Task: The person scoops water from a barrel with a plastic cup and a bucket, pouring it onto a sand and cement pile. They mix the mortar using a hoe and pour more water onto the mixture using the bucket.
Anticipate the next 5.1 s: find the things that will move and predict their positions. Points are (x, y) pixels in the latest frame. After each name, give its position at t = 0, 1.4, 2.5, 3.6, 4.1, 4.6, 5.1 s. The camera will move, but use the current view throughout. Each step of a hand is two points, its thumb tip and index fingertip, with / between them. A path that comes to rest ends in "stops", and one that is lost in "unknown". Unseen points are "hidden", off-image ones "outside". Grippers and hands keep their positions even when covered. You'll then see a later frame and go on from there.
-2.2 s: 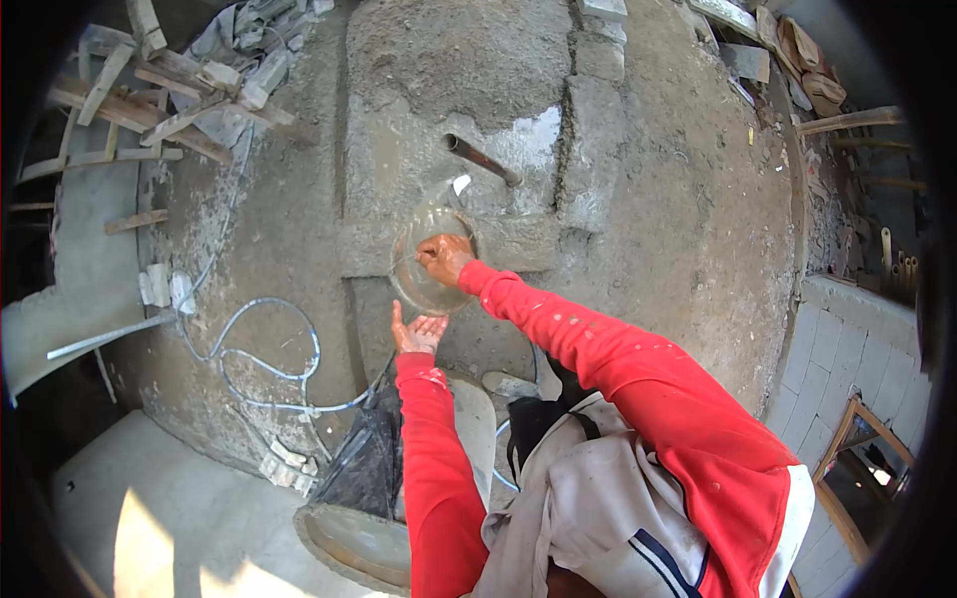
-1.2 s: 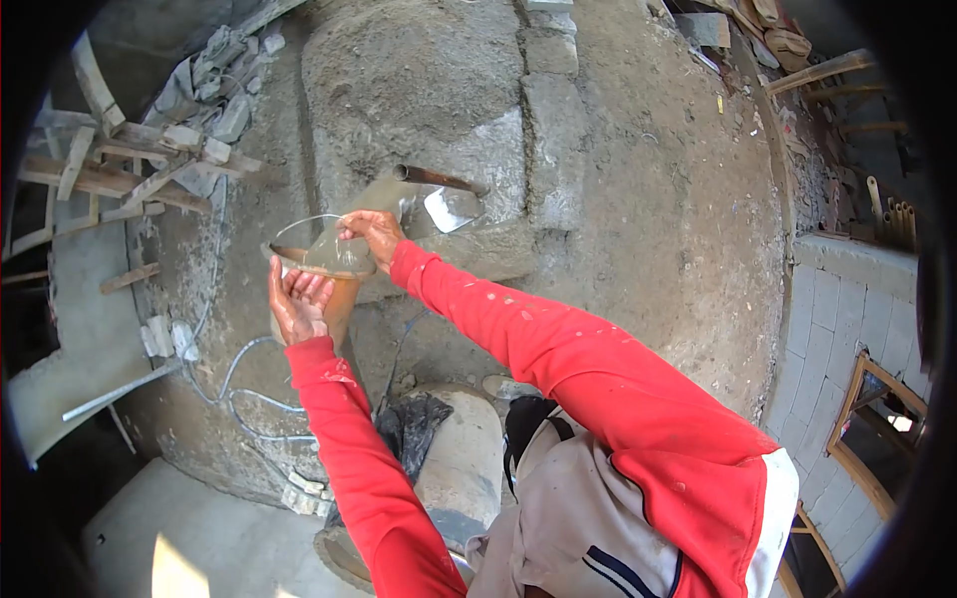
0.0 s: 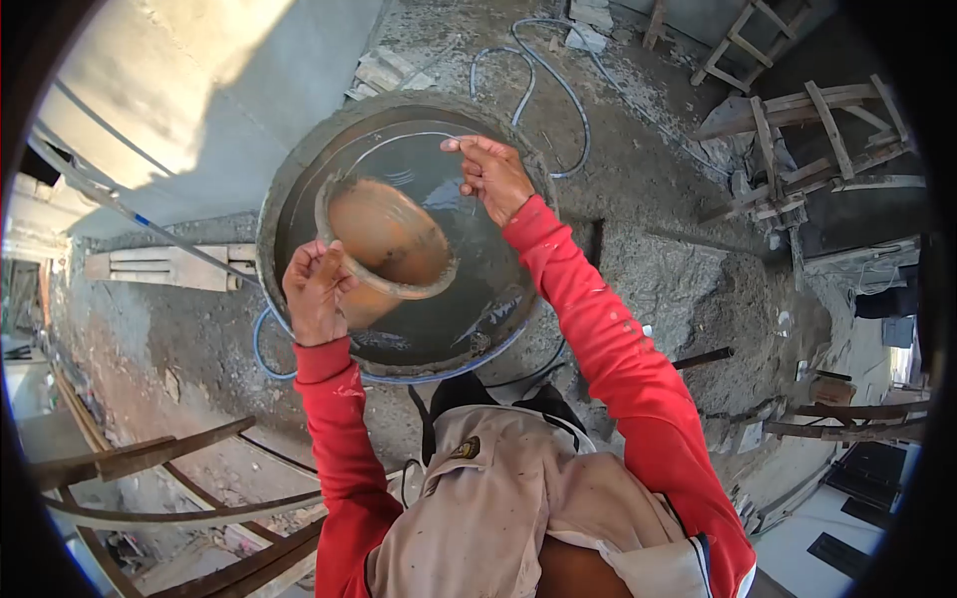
orange plastic bucket with wire handle: (381, 250) (425, 245) (714, 321) (741, 316) (815, 269) (809, 201) (364, 284)
left hand: (334, 243)/(330, 241) (368, 276)/(372, 269) (674, 285)/(647, 290) (768, 287)/(738, 288) (832, 326)/(821, 316) (744, 209)/(739, 192) (367, 228)/(364, 235)
right hand: (468, 140)/(451, 146) (434, 167)/(428, 160) (747, 293)/(744, 288) (761, 320)/(763, 315) (789, 327)/(787, 323) (841, 251)/(841, 235) (437, 173)/(433, 174)

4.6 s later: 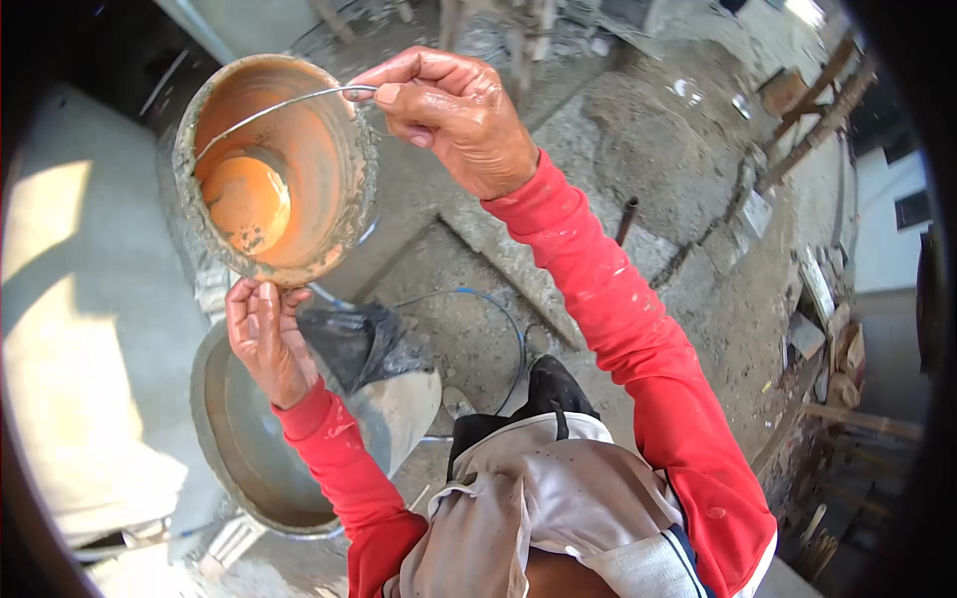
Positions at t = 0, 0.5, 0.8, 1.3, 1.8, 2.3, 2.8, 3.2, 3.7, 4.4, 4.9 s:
orange plastic bucket with wire handle: (274, 172) (275, 494) (288, 461) (284, 445) (207, 465) (504, 197) (586, 165) (619, 126) (655, 92) (643, 32) (176, 467)
left hand: (266, 290)/(258, 275) (242, 471)/(246, 475) (274, 438)/(275, 441) (303, 468)/(305, 467) (215, 484)/(211, 470) (403, 262)/(408, 263) (530, 141)/(517, 169) (595, 67)/(577, 93) (685, 30)/(679, 50) outside (177, 501)/(172, 493)
right hand: (394, 98)/(368, 84) (242, 401)/(242, 402) (278, 383)/(279, 383) (231, 454)/(233, 441) (66, 458)/(92, 420) (413, 160)/(427, 141) (587, 97)/(594, 101) (651, 70)/(650, 80) (720, 91)/(718, 94) outside (145, 384)/(145, 382)

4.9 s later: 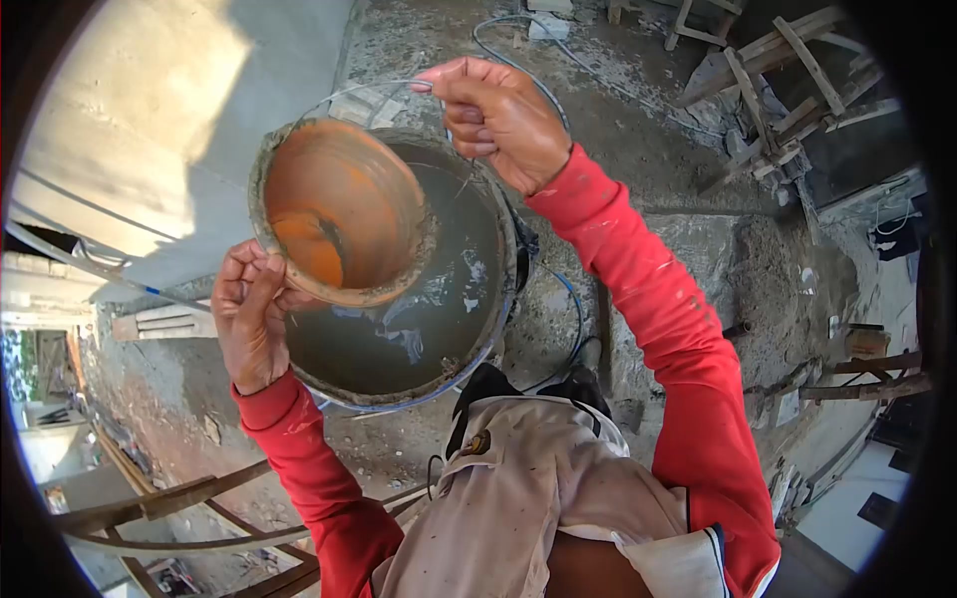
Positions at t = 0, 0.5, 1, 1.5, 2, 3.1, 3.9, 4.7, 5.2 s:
orange plastic bucket with wire handle: (344, 212) (355, 305) (365, 283) (566, 225) (804, 271) (853, 215) (462, 228) (552, 353) (552, 353)
left hand: (273, 254)/(269, 239) (364, 280)/(362, 280) (348, 315)/(347, 318) (318, 267)/(335, 248) (699, 198)/(696, 208) (881, 300)/(873, 288) (380, 288)/(369, 287) (605, 321)/(587, 290) (749, 421)/(759, 409)
right hand: (444, 90)/(438, 89) (417, 225)/(416, 226) (344, 239)/(346, 233) outside/(535, 9) (824, 202)/(815, 192) (845, 296)/(841, 301) (521, 166)/(498, 122) (659, 421)/(658, 427) (713, 470)/(718, 468)

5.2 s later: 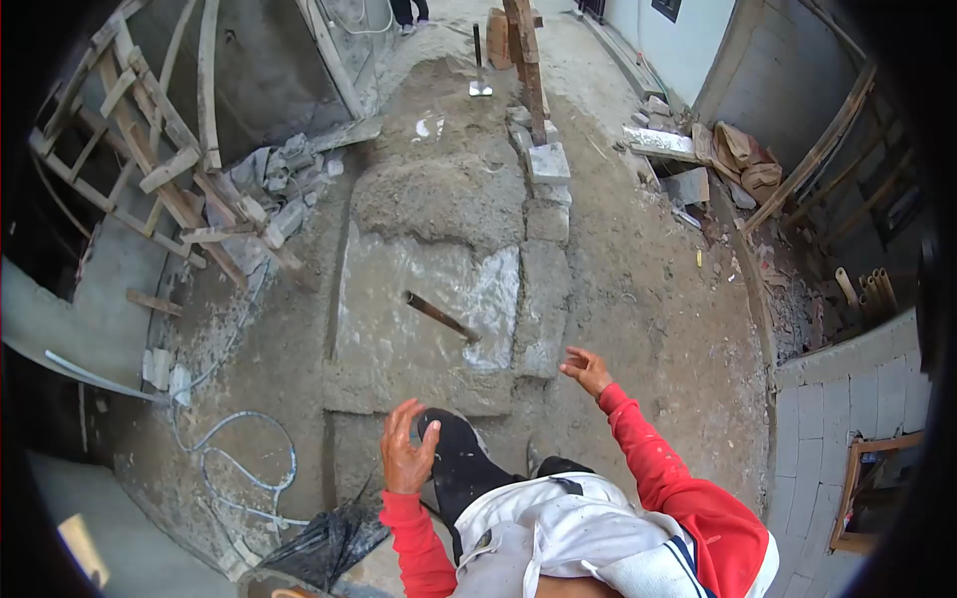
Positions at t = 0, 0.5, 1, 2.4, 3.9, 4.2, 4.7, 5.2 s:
wooden-handled hoe: (443, 317) (443, 317) (443, 317) (451, 196) (471, 271) (422, 177) (408, 242) (374, 186)
left hand: (432, 421)/(419, 405) (366, 301)/(361, 298) (429, 287)/(422, 286) (444, 266)/(437, 263) (487, 338)/(482, 340) (438, 242)/(435, 242) (425, 296)/(422, 298) (394, 229)/(390, 233)
right hand: (561, 363)/(565, 345) (465, 253)/(469, 243) (543, 179)/(544, 184) (440, 200)/(446, 198) (455, 274)/(465, 269) (411, 199)/(422, 188) (406, 269)/(414, 263) (370, 207)/(381, 198)

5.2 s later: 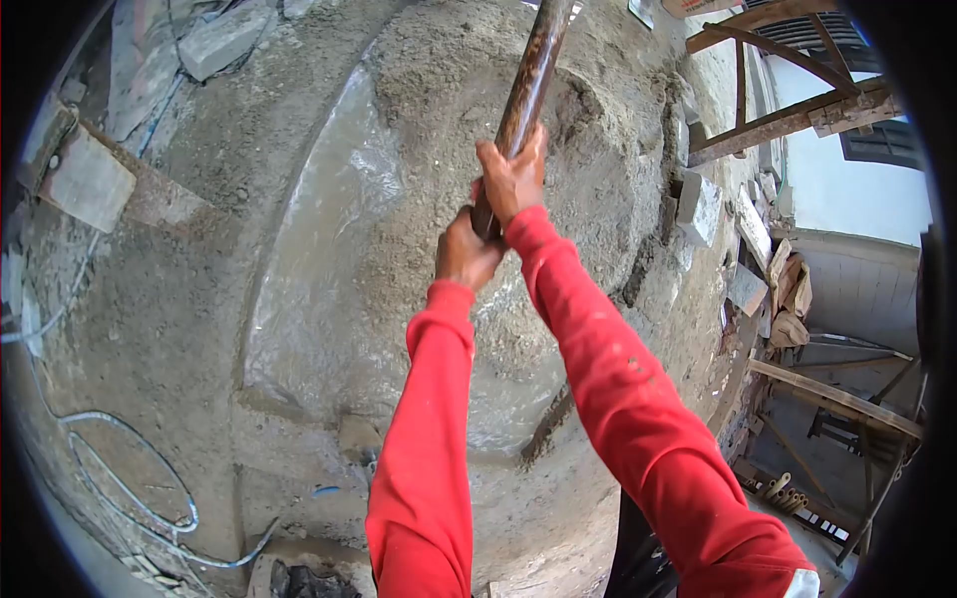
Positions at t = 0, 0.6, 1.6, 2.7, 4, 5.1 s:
wooden-handled hoe: (526, 90) (395, 243) (506, 358) (425, 277) (604, 412) (553, 357)
left hand: (500, 231)/(481, 225) (415, 394)/(404, 387) (561, 513)/(543, 505) (514, 419)/(500, 421) (585, 552)/(574, 549) (529, 514)/(517, 508)
right hand: (481, 144)/(516, 129) (372, 271)/(387, 261) (508, 436)/(516, 424) (419, 320)/(426, 309) (587, 475)/(591, 473) (522, 399)/(526, 400)

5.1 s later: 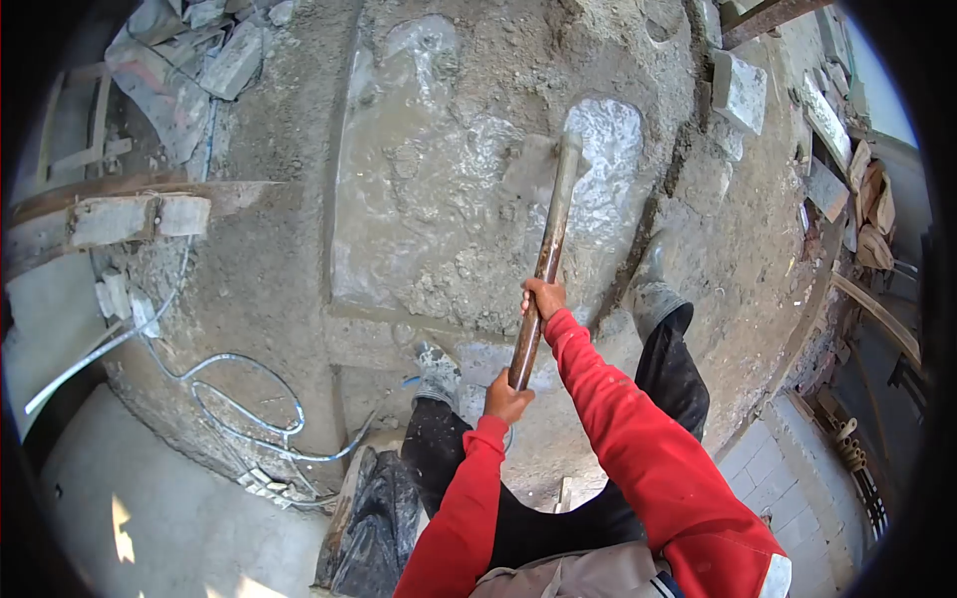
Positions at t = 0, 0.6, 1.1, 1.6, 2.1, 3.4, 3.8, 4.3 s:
wooden-handled hoe: (552, 247) (680, 210) (549, 130) (612, 150) (502, 167) (605, 250) (674, 141) (637, 203)
left hand: (530, 390)/(521, 383) (598, 381)/(586, 365) (470, 213)/(464, 193) (461, 250)/(455, 230) (438, 294)/(427, 278) (564, 405)/(555, 391) (663, 242)/(656, 235) (641, 311)/(632, 311)
right hand: (524, 284)/(530, 286) (688, 211)/(684, 217) (549, 117)/(549, 121) (575, 136)/(575, 139) (485, 165)/(488, 169) (594, 260)/(610, 257) (664, 125)/(677, 128) (626, 199)/(640, 200)

